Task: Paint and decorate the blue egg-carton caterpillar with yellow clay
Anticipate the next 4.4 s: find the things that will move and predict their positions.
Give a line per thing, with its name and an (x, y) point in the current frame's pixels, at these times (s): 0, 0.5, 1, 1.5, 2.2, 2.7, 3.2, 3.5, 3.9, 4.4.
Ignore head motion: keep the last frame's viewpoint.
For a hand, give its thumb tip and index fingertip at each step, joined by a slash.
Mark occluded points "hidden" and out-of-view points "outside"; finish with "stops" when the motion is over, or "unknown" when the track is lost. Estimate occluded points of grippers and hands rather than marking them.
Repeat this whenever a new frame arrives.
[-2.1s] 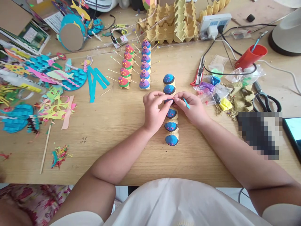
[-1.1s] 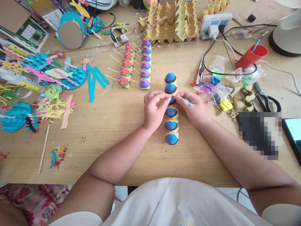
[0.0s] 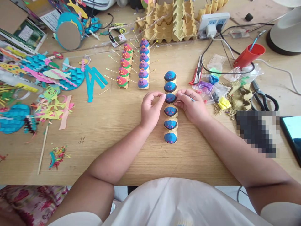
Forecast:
thin blue sculpting tool: (188, 97) (190, 97) (190, 96) (189, 96) (189, 97) (188, 99) (188, 99) (188, 98) (194, 95) (189, 99)
left hand: (164, 93)/(163, 95) (163, 92)/(162, 97) (163, 94)/(164, 95) (167, 95)/(165, 98) (172, 100)/(171, 92) (170, 100)/(160, 88) (170, 100)/(160, 88) (164, 95)/(157, 88) (162, 90)/(161, 90) (163, 91)/(161, 89)
right hand: (174, 93)/(178, 96) (177, 90)/(180, 94) (176, 90)/(180, 94) (176, 90)/(180, 94) (176, 90)/(179, 94) (174, 91)/(177, 97) (174, 92)/(175, 98) (176, 92)/(177, 97) (183, 88)/(183, 92) (175, 93)/(177, 96)

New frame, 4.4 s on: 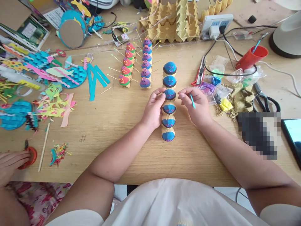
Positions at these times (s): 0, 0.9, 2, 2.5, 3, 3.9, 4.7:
thin blue sculpting tool: (192, 99) (191, 105) (191, 95) (193, 95) (193, 95) (190, 94) (190, 94)
left hand: (165, 91)/(163, 89) (176, 97)/(173, 97) (163, 89)/(165, 91) (164, 90)/(164, 92) (164, 90)/(164, 91) (164, 92)/(162, 90) (165, 91)/(163, 93)
right hand: (178, 93)/(179, 96) (179, 94)/(177, 103) (176, 95)/(180, 96) stops

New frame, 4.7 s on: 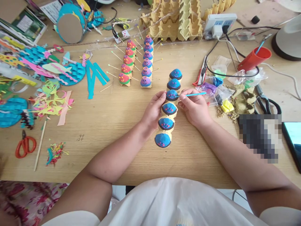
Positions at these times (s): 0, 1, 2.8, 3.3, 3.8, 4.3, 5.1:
blue egg-carton caterpillar: (170, 105) (170, 105) (170, 105) (171, 106) (172, 108) (174, 109) (174, 109)
left hand: (166, 91)/(164, 93) (166, 90)/(164, 93) (167, 90)/(165, 93) (167, 90)/(166, 93) (170, 91)/(167, 94) (172, 94)/(168, 95) (172, 94)/(169, 96)

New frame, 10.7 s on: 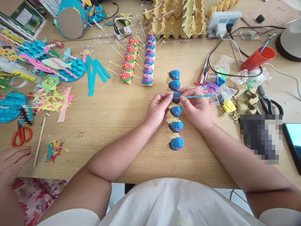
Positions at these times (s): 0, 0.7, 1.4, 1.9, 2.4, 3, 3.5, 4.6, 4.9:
blue egg-carton caterpillar: (175, 109) (173, 106) (172, 104) (172, 105) (171, 104) (172, 105) stops
thin blue sculpting tool: (195, 97) (205, 91) (200, 99) (199, 102) (202, 90) (196, 99) (197, 98) stops
left hand: (174, 93)/(171, 94) (169, 90)/(167, 92) (168, 88)/(166, 91) (168, 87)/(167, 92) (168, 87)/(167, 91) (168, 87)/(168, 92) (169, 88)/(168, 92) stops
right hand: (180, 97)/(180, 98) (193, 86)/(192, 90) (187, 91)/(183, 95) (185, 97)/(188, 96) (189, 91)/(185, 92) (181, 98)/(187, 99) stops

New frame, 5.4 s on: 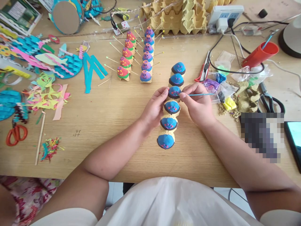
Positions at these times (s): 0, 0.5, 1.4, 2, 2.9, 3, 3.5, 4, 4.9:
thin blue sculpting tool: (197, 95) (196, 94) (200, 94) (196, 96) (189, 99) (190, 98) (193, 99) (193, 100) (200, 97)
right hand: (179, 94)/(186, 95) (180, 94)/(186, 95) (191, 82)/(187, 90) (177, 97)/(185, 95) (181, 101)/(182, 99) (182, 101)/(182, 98) (177, 96)/(176, 93) (178, 96)/(178, 99) (184, 89)/(183, 98)

